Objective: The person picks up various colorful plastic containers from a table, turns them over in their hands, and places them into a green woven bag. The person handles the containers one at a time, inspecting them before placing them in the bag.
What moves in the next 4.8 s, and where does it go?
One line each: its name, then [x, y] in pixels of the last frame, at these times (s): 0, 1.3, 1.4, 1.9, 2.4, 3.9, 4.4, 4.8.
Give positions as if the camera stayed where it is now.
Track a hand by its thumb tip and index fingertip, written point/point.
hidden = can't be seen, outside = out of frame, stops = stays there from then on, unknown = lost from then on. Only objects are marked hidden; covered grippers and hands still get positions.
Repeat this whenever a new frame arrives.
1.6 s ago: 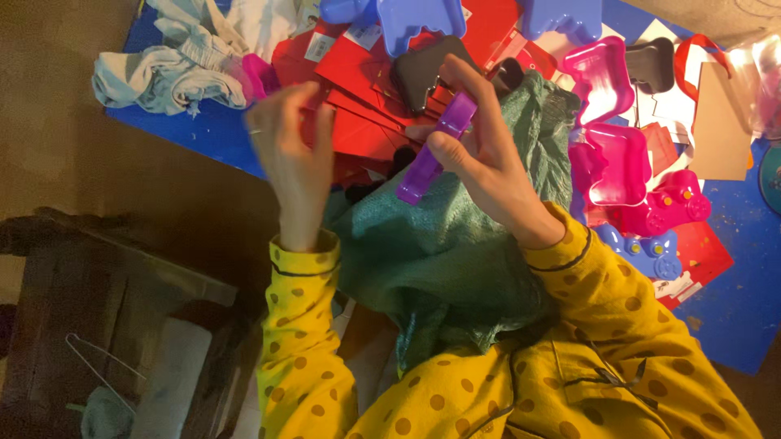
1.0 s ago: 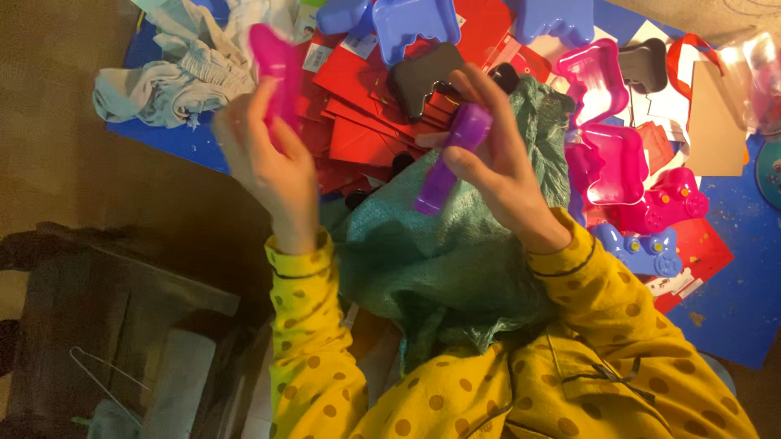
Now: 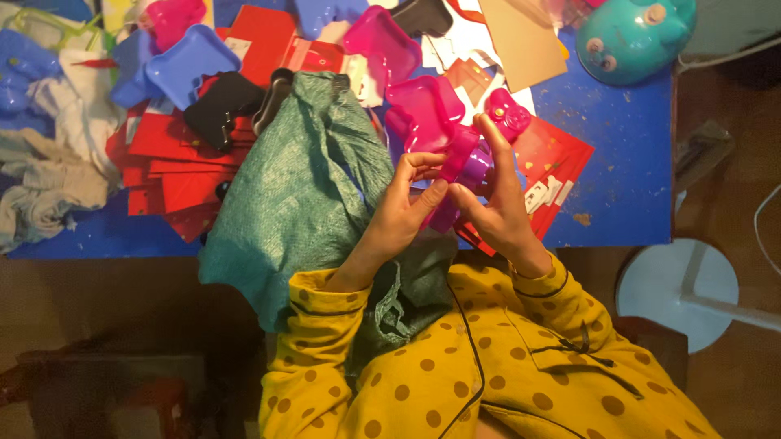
purple controller-shaped lid: [469, 178] [482, 192] [481, 192] [479, 191] [449, 204] [475, 121] [432, 193] [452, 120]
pink container half: [449, 168] [427, 182] [428, 183] [384, 171] [425, 159] [372, 77] stops
green woven bag: [311, 201] [311, 201] [311, 201] [311, 201] [311, 201] [328, 258] stops
left hand: [448, 184]/[443, 153] [433, 207]/[418, 144] [432, 204]/[421, 149] [411, 182]/[377, 132] [433, 183]/[418, 129] [459, 293]/[439, 283] [464, 301]/[449, 288] [468, 301]/[452, 289]
right hand: [451, 188]/[486, 120] [494, 163]/[471, 131] [495, 162]/[472, 130] [498, 156]/[472, 128] [477, 160]/[453, 131] [519, 93]/[518, 55] [444, 177]/[423, 144] [464, 106]/[467, 58]

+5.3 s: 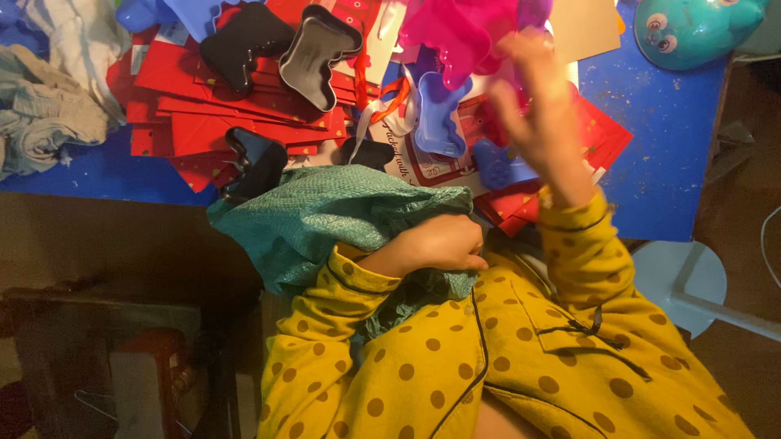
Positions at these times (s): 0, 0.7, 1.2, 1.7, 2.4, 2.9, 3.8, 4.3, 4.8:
green woven bag: [339, 219] [364, 258] [381, 234] stops
black controller-shaped lid: [366, 154] [366, 154] [364, 151] [379, 159] [471, 57] [454, 77] [477, 65] [497, 60] [523, 66]
black container half: [254, 162] [254, 162] [254, 162] [234, 163] [379, 143] [387, 133] [368, 134] [379, 109] [399, 111]
black container half: [317, 56] [317, 56] [317, 56] [317, 56] [317, 56] [324, 48] [367, 100] [381, 96] [396, 98]
blue container half: [441, 113] [441, 113] [441, 113] [441, 113] [441, 113] [444, 138] [444, 111] [478, 82] [494, 82]
left hand: [479, 269]/[463, 260] [428, 204]/[424, 191] [336, 141]/[313, 130] [283, 160]/[268, 130] [426, 165]/[447, 137] [336, 92]/[296, 29] [350, 114]/[329, 87] [359, 111]/[342, 73] [376, 115]/[357, 70]
right hand: [496, 87]/[504, 48] [432, 261]/[420, 254] [376, 161]/[384, 143] [405, 157]/[402, 147] [505, 73]/[511, 46] [436, 146]/[430, 117] [443, 131]/[450, 116] [506, 120]/[499, 98] [510, 132]/[515, 122]

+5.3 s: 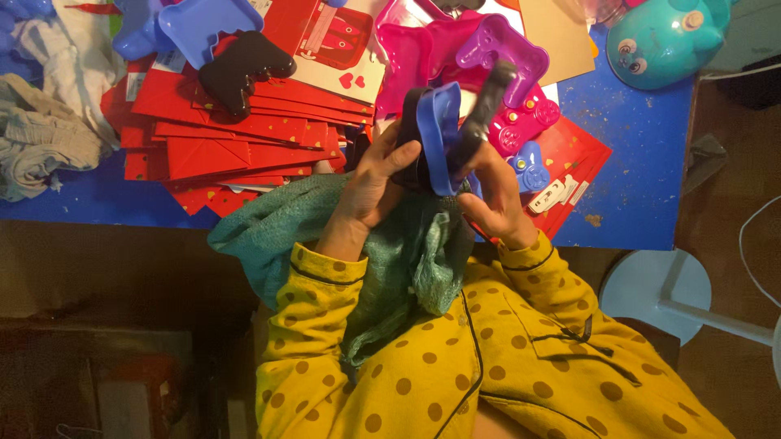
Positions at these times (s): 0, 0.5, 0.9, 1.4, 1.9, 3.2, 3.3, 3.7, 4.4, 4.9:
black controller-shaped lid: [482, 112] [465, 127] [454, 147] [460, 146] [482, 140] [499, 144] [504, 143] [524, 149] [483, 163] [487, 139]
black container half: [417, 140] [411, 144] [404, 163] [415, 162] [451, 150] [460, 147] [466, 145] [487, 149] [489, 153] [491, 156]
black container half: [408, 137] [402, 141] [396, 163] [404, 158] [437, 146] [447, 145] [451, 142] [472, 146] [472, 151] [473, 155]
black container half: [243, 72] [243, 72] [243, 72] [243, 72] [243, 72] [435, 143] [440, 140] [466, 144] [469, 147] [472, 150]
blue container half: [439, 137] [436, 139] [421, 155] [435, 161] [468, 142] [481, 141] [484, 144] [507, 150] [473, 163] [513, 148]
left hand: [415, 144]/[426, 111] [417, 145]/[418, 112] [403, 160]/[432, 144] [430, 178]/[411, 98] [438, 167]/[403, 90] [427, 149]/[416, 105] [433, 161]/[418, 110] [470, 177]/[443, 107] [477, 194]/[531, 223] [434, 167]/[432, 82]
right hand: [461, 197]/[461, 168] [457, 183]/[463, 152] [451, 210]/[438, 197] [442, 186]/[479, 106] [454, 175]/[439, 130] [456, 174]/[459, 128] [446, 189]/[459, 139] [467, 191]/[484, 134] [483, 195]/[457, 183] [499, 187]/[469, 141]

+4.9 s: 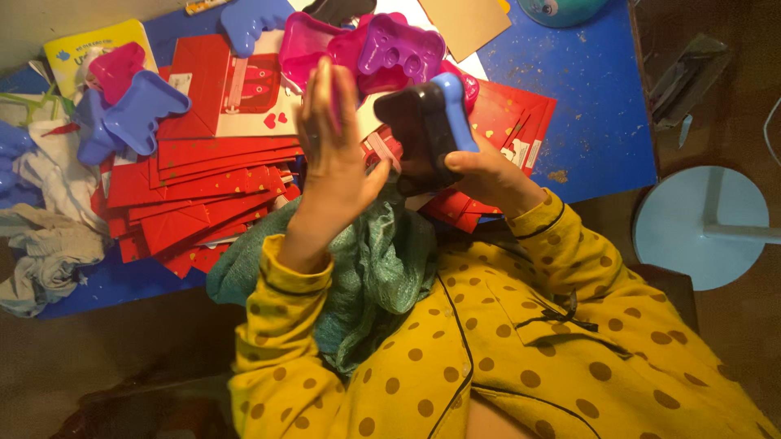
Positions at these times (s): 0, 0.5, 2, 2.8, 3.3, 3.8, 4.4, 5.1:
green woven bag: [354, 268] [354, 268] [354, 268] [336, 254] [333, 242] stops
black controller-shaped lid: [435, 114] [419, 80] [465, 30] stops
black container half: [432, 132] [395, 126] [508, 36] stops
black container half: [415, 137] [380, 130] [522, 49] stops
black container half: [397, 134] [363, 131] [533, 62] stops
blue container half: [456, 116] [419, 117] hidden hidden hidden hidden hidden hidden
pink controller-shaped container: [464, 88] [464, 88] [464, 88] [426, 114] [418, 106] [449, 109] [328, 234] [278, 220]
blue controller-shaped container: [433, 146] [433, 146] [433, 146] [433, 146] [433, 146] [433, 146] [433, 146] [444, 165]
left hand: [389, 159]/[343, 78] [384, 152]/[390, 111] [400, 152]/[391, 128] [355, 256]/[333, 224] [436, 212]/[417, 159] [390, 235]/[371, 218] [260, 175]/[297, 170] [340, 209]/[317, 208]
right hand: [453, 160]/[421, 120] [408, 151]/[417, 96] [467, 111]/[469, 91] [451, 145]/[431, 91] [433, 130]/[432, 83] [504, 84]/[441, 99] [375, 252]/[344, 208] [455, 198]/[456, 153]

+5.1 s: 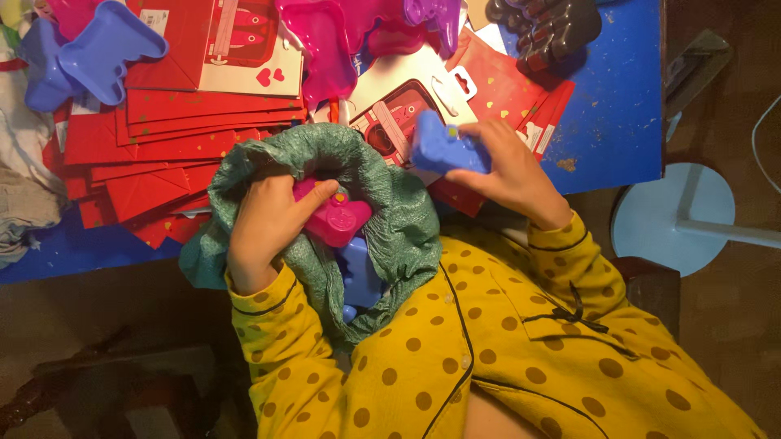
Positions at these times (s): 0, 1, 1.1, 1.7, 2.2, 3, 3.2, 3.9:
purple controller-shaped lid: [434, 17] [434, 17] [434, 17] [434, 17] [434, 17] outside outside [394, 132]
pink container half: [320, 49] [320, 49] [320, 49] [320, 49] [320, 49] [320, 49] [320, 49] [318, 23]
green woven bag: [323, 226] [302, 227] [302, 227] [322, 229] [314, 223] [291, 205] [299, 211] [311, 214]
blue controller-shaped container: [449, 146] [416, 155] [415, 153] [381, 170] [348, 165] hidden hidden hidden
pink container half: [381, 24] [381, 24] [381, 24] [381, 24] [381, 24] [381, 24] [381, 24] [366, 2]
left hand: [334, 185]/[307, 182] [404, 176]/[401, 165] [401, 173]/[398, 166] [280, 193]/[230, 186] [271, 179]/[248, 150] [367, 138]/[364, 123] [369, 139]/[366, 125] [364, 79]/[334, 26]
right hand: [452, 181]/[457, 134] [423, 179]/[428, 134] [422, 180]/[427, 134] [415, 186]/[392, 159] [370, 165]/[356, 139] [423, 8]/outside outside [368, 48]/outside

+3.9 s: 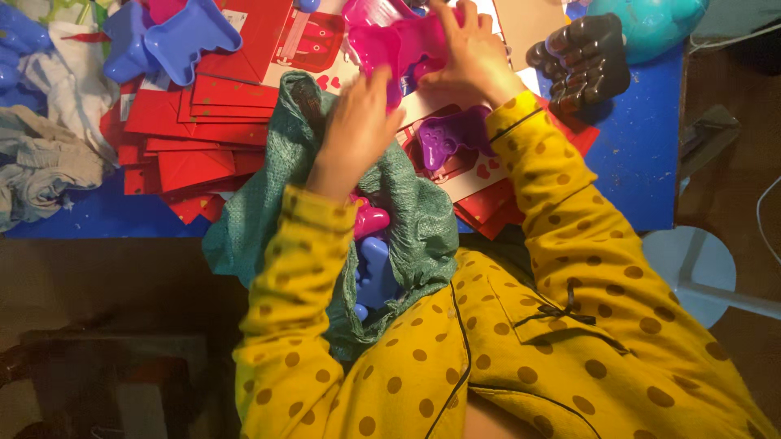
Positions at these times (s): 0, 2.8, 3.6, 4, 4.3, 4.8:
pink container half: [376, 55] [474, 4] stops
blue container half: [192, 37] [190, 30] [338, 15] [379, 72] [215, 70] [215, 70]
blue container half: [128, 46] [138, 30] [352, 23] [406, 41] [402, 36] [395, 28]
blue controller-shaped lid: hidden hidden [459, 89] [494, 109] hidden hidden
pink container half: [422, 44] [422, 126] [422, 126] hidden hidden hidden
left hand: [405, 109]/[386, 60] [209, 42]/outside [393, 79]/outside [415, 97]/[390, 27] [217, 27]/outside outside
right hand: [413, 82]/outside outside/[198, 11] [425, 81]/[426, 31] [448, 89]/[439, 32] [255, 74]/[218, 23] [141, 88]/[88, 35]

